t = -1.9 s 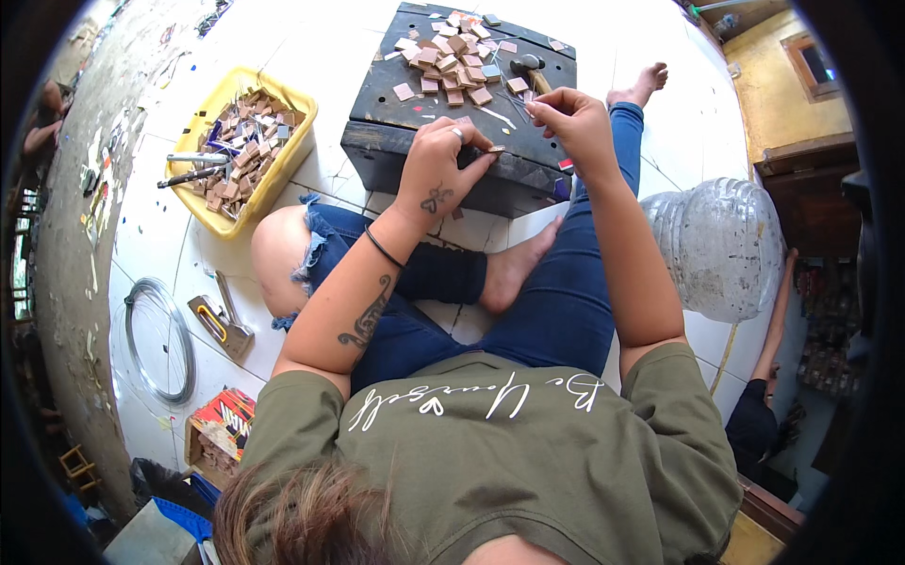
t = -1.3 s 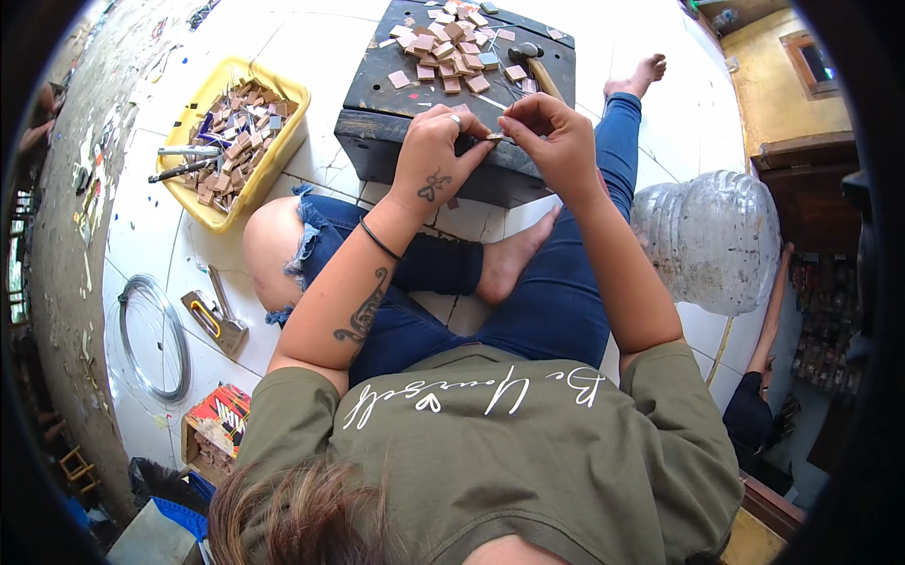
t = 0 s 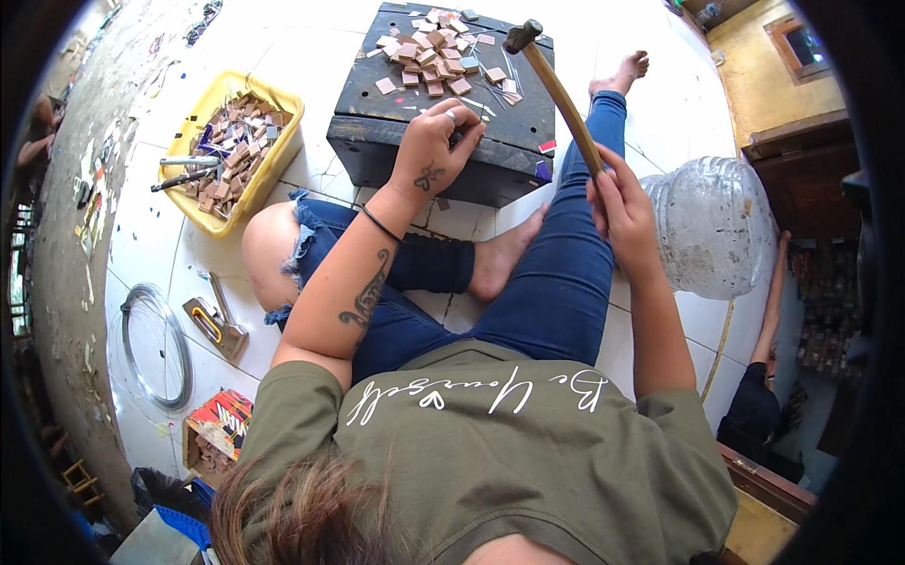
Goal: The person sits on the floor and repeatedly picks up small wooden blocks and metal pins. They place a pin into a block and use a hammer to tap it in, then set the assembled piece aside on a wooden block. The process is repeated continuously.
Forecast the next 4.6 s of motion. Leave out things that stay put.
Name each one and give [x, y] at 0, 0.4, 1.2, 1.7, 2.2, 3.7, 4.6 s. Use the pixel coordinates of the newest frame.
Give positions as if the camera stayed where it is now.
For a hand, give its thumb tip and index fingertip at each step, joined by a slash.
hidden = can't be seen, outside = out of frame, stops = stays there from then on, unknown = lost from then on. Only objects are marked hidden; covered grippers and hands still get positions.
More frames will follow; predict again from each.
wooden-handled hammer: [563, 102] [548, 153] [566, 140] [565, 133] [542, 91] [531, 78] [531, 78]
small square wooden block: hidden hidden hidden hidden hidden [448, 93] [470, 142]
thin metal pin: hidden hidden hidden hidden hidden [492, 90] [476, 135]
left hand: [480, 127]/[473, 130] [481, 129]/[473, 131] [481, 133]/[473, 132] [480, 133]/[473, 134] [254, 136]/[249, 139] [450, 99]/[451, 89] [470, 149]/[464, 142]
right hand: [600, 178]/[588, 150] [608, 234]/[598, 189] [617, 234]/[609, 192] [619, 219]/[609, 181] [562, 145]/[572, 115] [500, 100]/[497, 97] [479, 132]/[480, 128]

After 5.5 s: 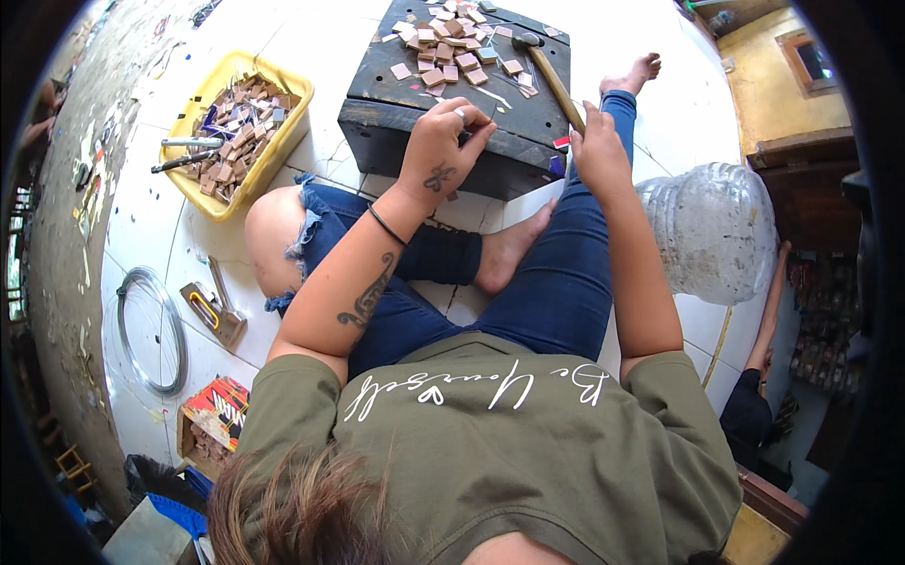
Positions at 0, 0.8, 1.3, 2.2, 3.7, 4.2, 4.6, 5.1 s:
wooden-handled hammer: [560, 93] [571, 146] [573, 139] [579, 148] [548, 75] stops
small square wooden block: hidden hidden hidden hidden [437, 85] [490, 117] [494, 127] [495, 127]
thin metal pin: hidden hidden hidden hidden [509, 74] [513, 83] [500, 112] [501, 120]
left hand: [492, 127]/[483, 128] [489, 127]/[481, 127] [488, 130]/[482, 128] [489, 129]/[482, 129] [434, 89]/[431, 82] [483, 124]/[480, 110] [490, 135]/[483, 129] [490, 136]/[481, 131]
right hand: [573, 124]/[585, 101] [609, 229]/[604, 177] [608, 228]/[598, 179] [606, 233]/[600, 183] [517, 80]/[519, 78] [531, 90]/[525, 82] [506, 112]/[511, 110] [502, 114]/[509, 113]

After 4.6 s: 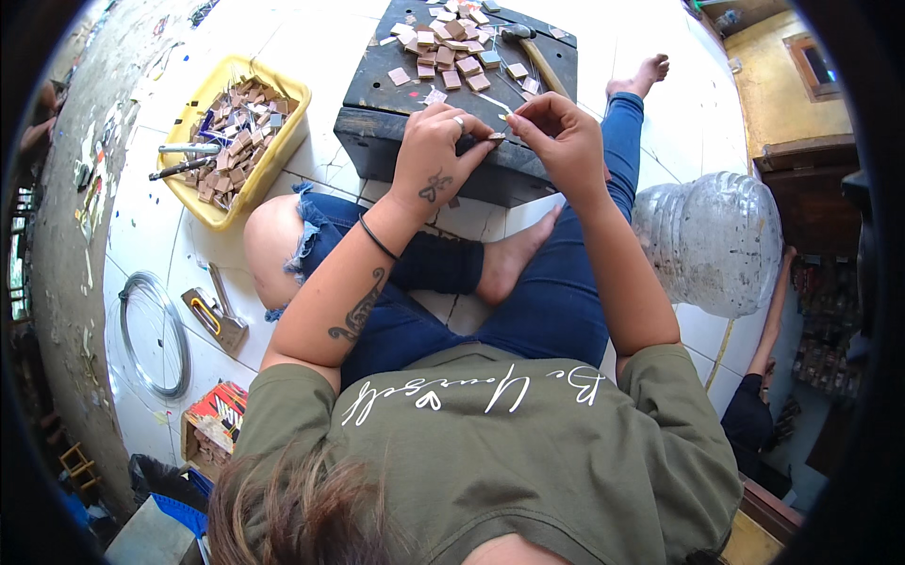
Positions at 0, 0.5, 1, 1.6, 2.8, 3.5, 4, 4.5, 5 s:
wooden-handled hammer: [552, 79] [552, 79] [552, 79] [554, 87] [586, 175] [558, 132] stops
small square wooden block: [496, 136] [498, 136] [496, 136] [501, 124] [499, 124] [515, 176] [521, 170] [520, 154] [523, 162]
thin metal pin: [503, 120] [504, 129] [502, 131] [503, 117] [503, 119] [515, 143] [525, 165] [527, 145] [524, 152]
left hand: [492, 145]/[485, 138] [492, 145]/[484, 139] [492, 144]/[483, 138] [504, 132]/[495, 131] [499, 130]/[490, 131] [510, 186]/[502, 184] [517, 177]/[510, 201] [516, 160]/[513, 151] [516, 162]/[527, 187]
right hand: [509, 121]/[514, 118] [505, 123]/[512, 121] [502, 129]/[511, 126] [567, 124]/[580, 95] [613, 244]/[611, 198] [536, 176]/[537, 153] [531, 155]/[518, 157] [534, 130]/[527, 134] [527, 144]/[525, 150]

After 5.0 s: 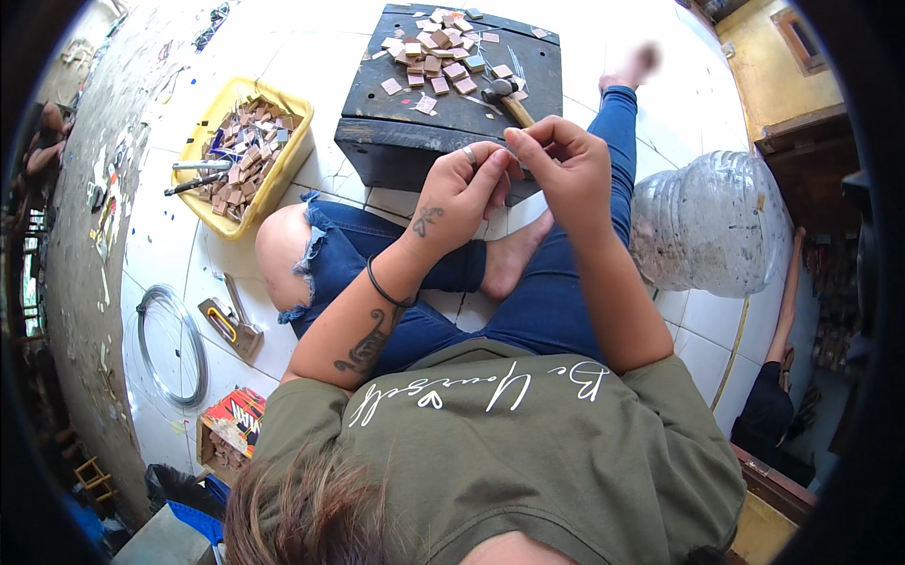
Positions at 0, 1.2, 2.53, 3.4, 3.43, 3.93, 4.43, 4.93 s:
wooden-handled hammer: [520, 114] [520, 114] [544, 136] [526, 140] [527, 141] [560, 96] [532, 86] [532, 86]
small square wooden block: [509, 154] [496, 146] [478, 118] [480, 119] [482, 119] [469, 117] hidden hidden
thin metal pin: [508, 144] [505, 115] [481, 112] hidden hidden hidden hidden hidden
left hand: [502, 154]/[516, 177] [489, 148]/[494, 141] [480, 123]/[474, 125] [479, 126]/[475, 124] [479, 126]/[475, 124] [465, 118]/[462, 122] [237, 160]/[228, 157] [448, 89]/[438, 74]
right hand: [509, 136]/[510, 143] [510, 108]/[511, 108] [586, 191]/[572, 138] [584, 199]/[565, 141] [584, 198]/[566, 141] [583, 140]/[578, 102] [508, 98]/[509, 85] [504, 90]/[509, 84]

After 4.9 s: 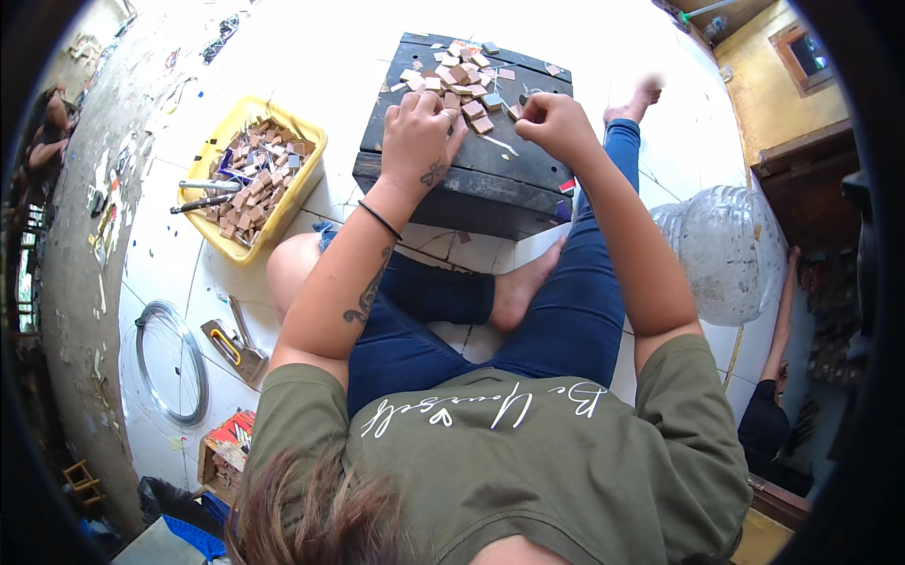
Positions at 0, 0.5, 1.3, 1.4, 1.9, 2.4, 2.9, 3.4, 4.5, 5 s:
wooden-handled hammer: [532, 96] [532, 96] [532, 96] [532, 96] [532, 96] [532, 96] [532, 96] [532, 96] [569, 149] [575, 211]
small square wooden block: hidden [481, 117] [500, 168] [495, 180] [498, 177] [497, 177] [497, 177] [497, 177] [499, 168] [498, 168]
thin metal pin: [512, 114] [536, 147] [530, 151] [522, 167] [503, 171] [501, 171] [500, 171] [500, 172] [502, 161] [501, 161]
left hand: [464, 126]/[455, 109] [489, 130]/[484, 114] [489, 176]/[494, 166] [489, 186]/[492, 179] [491, 184]/[489, 175] [493, 184]/[488, 178] [494, 183]/[489, 178] [493, 184]/[488, 179] [500, 173]/[493, 172] [498, 173]/[490, 174]
right hand: [518, 128]/[523, 121] [548, 134]/[539, 125] [531, 148]/[530, 144] [524, 161]/[525, 156] [506, 168]/[509, 162] [505, 169]/[507, 163] [505, 170]/[507, 163] [504, 168]/[507, 163] [583, 187]/[587, 152] [604, 272]/[599, 220]

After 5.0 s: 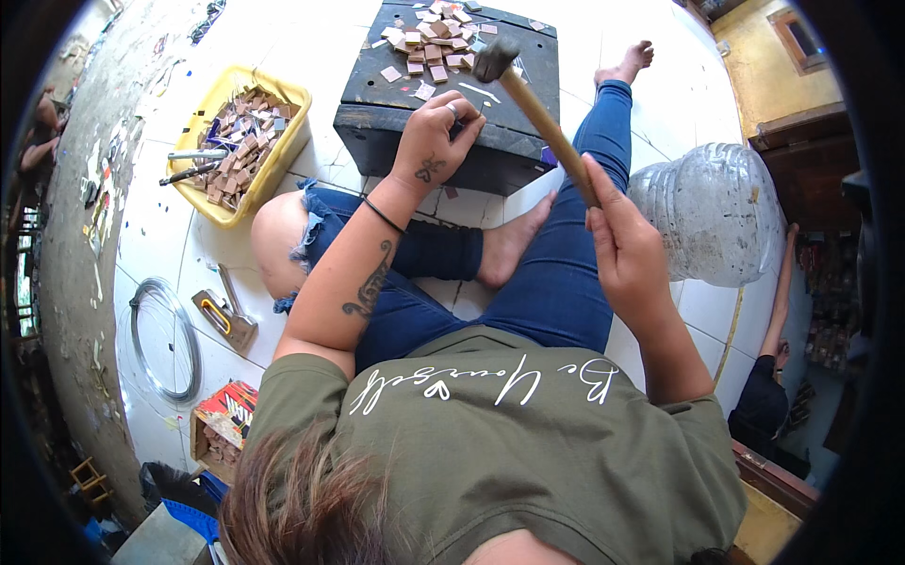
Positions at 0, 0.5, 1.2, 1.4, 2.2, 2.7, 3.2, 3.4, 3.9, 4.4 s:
wooden-handled hammer: [552, 133] [557, 129] [548, 124] [534, 125] [512, 92] [512, 92] [537, 123] [568, 118] [572, 127] [578, 125]
small square wooden block: [481, 116] [480, 115] [481, 111] [483, 120] [499, 131] [499, 121] [489, 106] stops
thin metal pin: [484, 109] [481, 108] [484, 106] [487, 109] [506, 124] [501, 108] [491, 99] stops
left hand: [480, 121]/[473, 122] [480, 120]/[472, 122] [482, 121]/[478, 121] [482, 125]/[478, 122] [493, 137]/[489, 135] [499, 121]/[497, 113] [490, 112]/[484, 109] [488, 114]/[483, 112] stops
right hand: [592, 212]/[584, 157] [592, 208]/[592, 153] [581, 181]/[575, 140] [561, 169]/[560, 140] [518, 114]/[507, 122] [503, 103]/[509, 106] [563, 174]/[566, 138] [586, 192]/[581, 155] [590, 206]/[588, 160] [598, 202]/[597, 158]

